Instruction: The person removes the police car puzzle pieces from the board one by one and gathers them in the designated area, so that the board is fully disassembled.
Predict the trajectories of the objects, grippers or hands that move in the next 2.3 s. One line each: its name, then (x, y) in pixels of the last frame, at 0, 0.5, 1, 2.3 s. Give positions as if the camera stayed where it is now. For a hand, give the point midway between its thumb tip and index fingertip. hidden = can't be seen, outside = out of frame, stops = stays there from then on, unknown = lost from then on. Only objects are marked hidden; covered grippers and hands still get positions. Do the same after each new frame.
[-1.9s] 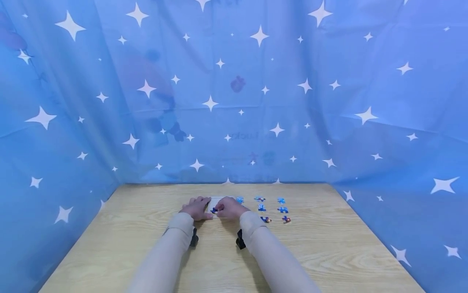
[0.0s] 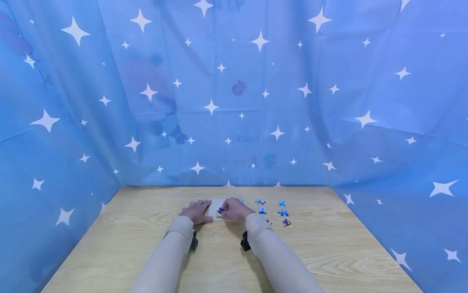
dark blue jigsaw puzzle piece: (221, 210) (225, 210) (230, 211) (243, 214)
right hand: (227, 214) (232, 213) (237, 215) (249, 218)

